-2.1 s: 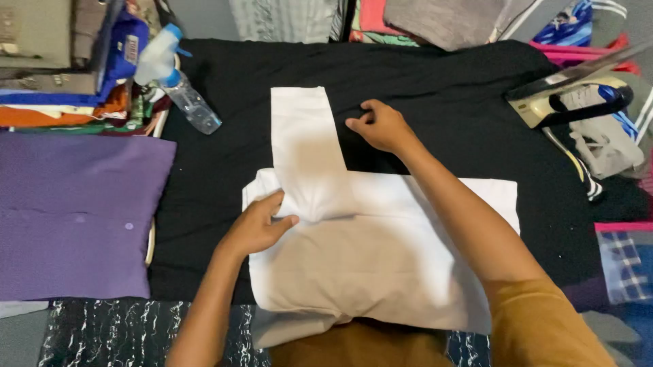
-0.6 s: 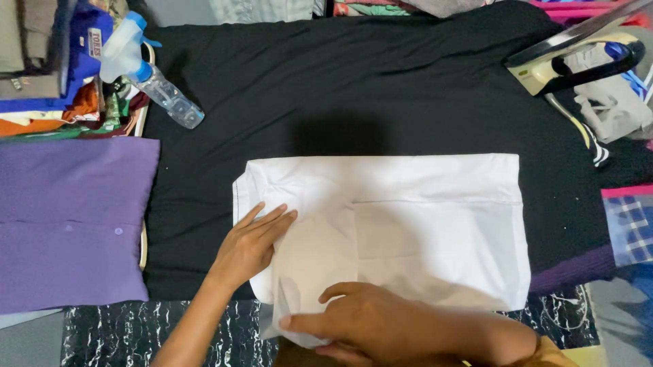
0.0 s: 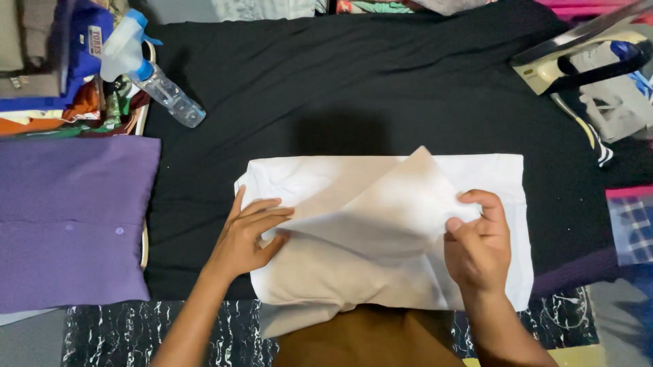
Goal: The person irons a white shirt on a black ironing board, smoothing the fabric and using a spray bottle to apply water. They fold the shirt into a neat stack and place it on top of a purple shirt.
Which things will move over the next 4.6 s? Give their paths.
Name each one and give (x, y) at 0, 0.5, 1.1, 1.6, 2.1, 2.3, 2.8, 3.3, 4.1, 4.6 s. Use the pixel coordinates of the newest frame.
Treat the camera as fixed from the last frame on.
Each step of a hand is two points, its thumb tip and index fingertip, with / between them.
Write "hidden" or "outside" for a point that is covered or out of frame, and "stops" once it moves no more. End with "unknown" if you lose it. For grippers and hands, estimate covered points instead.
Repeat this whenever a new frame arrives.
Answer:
white shirt: (383, 232) (385, 234) (382, 233) (383, 227) (381, 221) (379, 208) stops
clothes iron: (580, 56) (580, 56) (580, 56) (580, 56) (580, 56) (580, 56) (580, 56) (591, 46) (492, 136) (483, 137)
left hand: (282, 235)/(290, 218) (289, 209)/(290, 205) (292, 201)/(288, 198) (267, 159)/(264, 160) (263, 147)/(260, 144) (266, 126)/(263, 125) (306, 127)/(305, 107) (384, 166)/(378, 134) (383, 166)/(362, 126) (374, 162)/(352, 123)
right hand: (454, 227)/(463, 200) (467, 225)/(485, 203) (458, 237)/(447, 223) (499, 159)/(493, 143) (503, 148)/(501, 144) (497, 130)/(496, 124) (571, 103)/(595, 100) outside/(625, 52) (462, 132)/(484, 126) (451, 140)/(474, 136)

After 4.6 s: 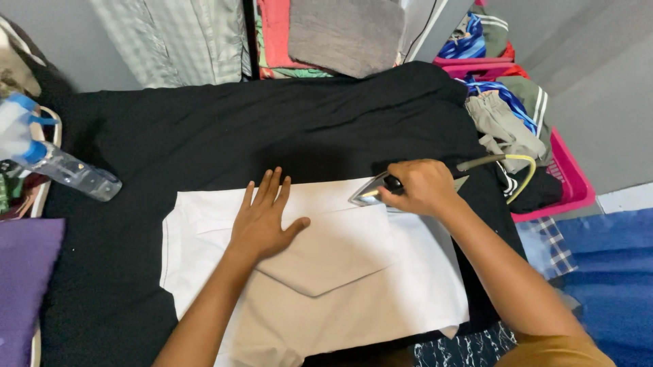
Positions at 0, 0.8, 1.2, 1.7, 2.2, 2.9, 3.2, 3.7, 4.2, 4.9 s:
clothes iron: (403, 190) (383, 184) (356, 185) (313, 191) (280, 190) (245, 191) (260, 193) (312, 192) (344, 193) (410, 190)
left hand: (310, 220)/(287, 182) (282, 204)/(259, 175) (256, 201)/(229, 177) (193, 194)/(182, 190) (182, 199)/(179, 199) (188, 204)/(182, 202) (191, 205)/(183, 203) (191, 204)/(182, 202) (271, 204)/(255, 175) (273, 204)/(254, 176)
right hand: (379, 192)/(399, 186) (362, 185)/(376, 173) (338, 184)/(351, 170) (294, 193)/(305, 177) (255, 190)/(270, 171) (212, 188)/(230, 172) (228, 193)/(242, 174) (291, 200)/(303, 183) (319, 194)/(330, 178) (388, 192)/(402, 183)

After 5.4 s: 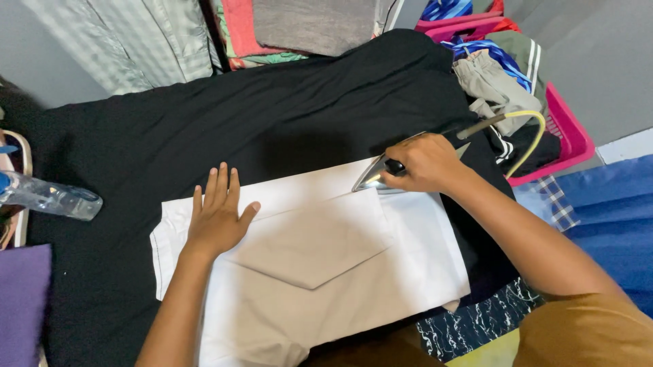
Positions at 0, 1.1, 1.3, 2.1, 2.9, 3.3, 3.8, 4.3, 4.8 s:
clothes iron: (406, 168) (424, 146) (433, 122) (425, 82) (426, 87) stops
left hand: (255, 201)/(231, 174) (254, 200)/(231, 173) (253, 203)/(231, 175) (186, 210)/(189, 197) (188, 245)/(187, 237) (188, 228)/(186, 226) (198, 193)/(197, 195) (198, 192)/(192, 194) (278, 236)/(251, 202)
right hand: (382, 176)/(401, 167) (400, 131)/(419, 125) (426, 101)/(442, 98) (476, 64)/(459, 60) (368, 202)/(363, 178) (370, 178)/(372, 173) (374, 160)/(378, 157) (373, 159)/(381, 148) (351, 207)/(368, 168)

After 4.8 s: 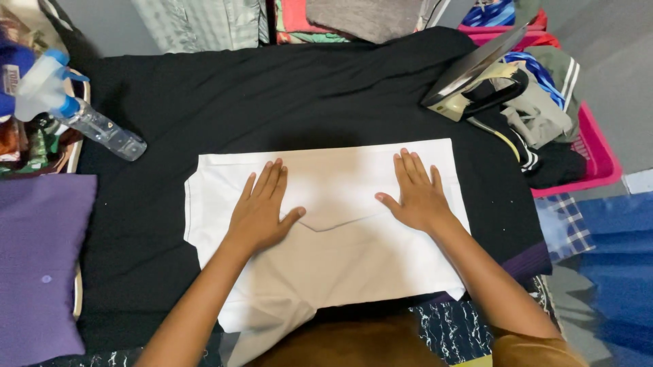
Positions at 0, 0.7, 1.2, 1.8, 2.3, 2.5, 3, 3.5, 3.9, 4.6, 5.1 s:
clothes iron: (474, 84) (474, 84) (465, 76) (347, 169) (325, 167) (311, 170) (283, 170) (282, 172) (314, 201) (395, 170) (459, 101)
left hand: (306, 206)/(285, 172) (334, 220)/(311, 169) (330, 216)/(305, 170) (255, 199)/(219, 169) (236, 189)/(221, 169) (228, 190)/(220, 169) (222, 190)/(214, 168) (223, 190)/(220, 168) (237, 192)/(222, 170) (237, 192)/(223, 169) (231, 192)/(216, 168)
right hand: (378, 192)/(398, 158) (490, 121)/(514, 118) (500, 63)/(498, 63) (340, 165)/(347, 148) (314, 163)/(328, 147) (296, 169)/(311, 152) (267, 173)/(282, 154) (262, 178)/(277, 156) (298, 216)/(316, 195) (382, 165)/(398, 150) (471, 75)/(480, 78)

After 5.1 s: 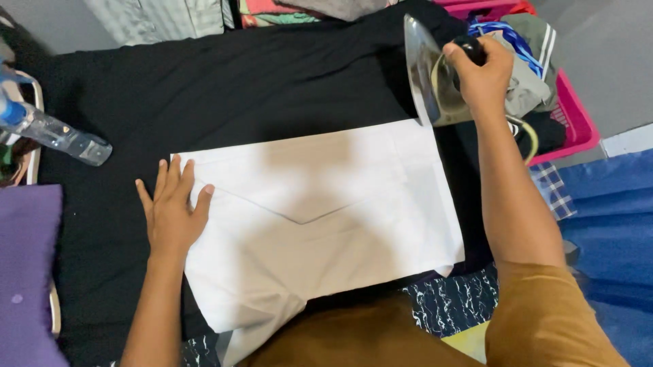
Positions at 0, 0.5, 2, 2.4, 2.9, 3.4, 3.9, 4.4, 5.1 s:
white shirt: (314, 216) (314, 216) (323, 218) (327, 215) (319, 210) (327, 208) (310, 218) (325, 222) (322, 219)
clothes iron: (439, 76) (439, 49) (447, 63) stops
left hand: (208, 187)/(189, 163) (200, 185)/(175, 163) (430, 239)/(432, 229) (435, 224)/(429, 219) (441, 223)/(439, 220) (445, 248)/(451, 243) (436, 266)/(430, 264) (238, 181)/(223, 165) (186, 170)/(171, 156)
right hand: (450, 49)/(459, 51) (478, 38)/(473, 39) (447, 248)/(468, 210) (470, 201)/(462, 179) (432, 219)/(427, 209) (452, 169)/(443, 160) (436, 171)/(444, 157) (444, 161)/(450, 152) (443, 152)/(452, 137)

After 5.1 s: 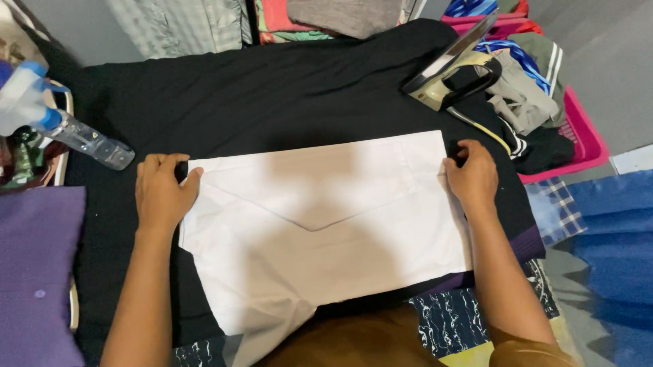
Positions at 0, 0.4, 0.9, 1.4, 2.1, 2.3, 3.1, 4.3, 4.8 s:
white shirt: (326, 224) (326, 224) (326, 224) (309, 197) (289, 185) (289, 185) (298, 188) (289, 184) (289, 184)
clothes iron: (451, 73) (451, 73) (451, 73) (451, 73) (451, 73) (451, 73) (451, 73) (410, 199) (425, 181)
left hand: (198, 173)/(185, 160) (192, 174)/(190, 162) (194, 169)/(193, 166) (171, 137)/(172, 133) (166, 172)/(150, 164) (190, 248)/(165, 253) (198, 285)/(191, 290) (278, 216)/(254, 188) (279, 210)/(242, 180)
right hand: (448, 161)/(457, 147) (417, 146)/(414, 135) (403, 145)/(402, 138) (397, 113)/(395, 106) (417, 160)/(416, 156) (431, 203)/(452, 193) (441, 226)/(457, 212) (390, 194)/(412, 187) (415, 158)/(437, 153)

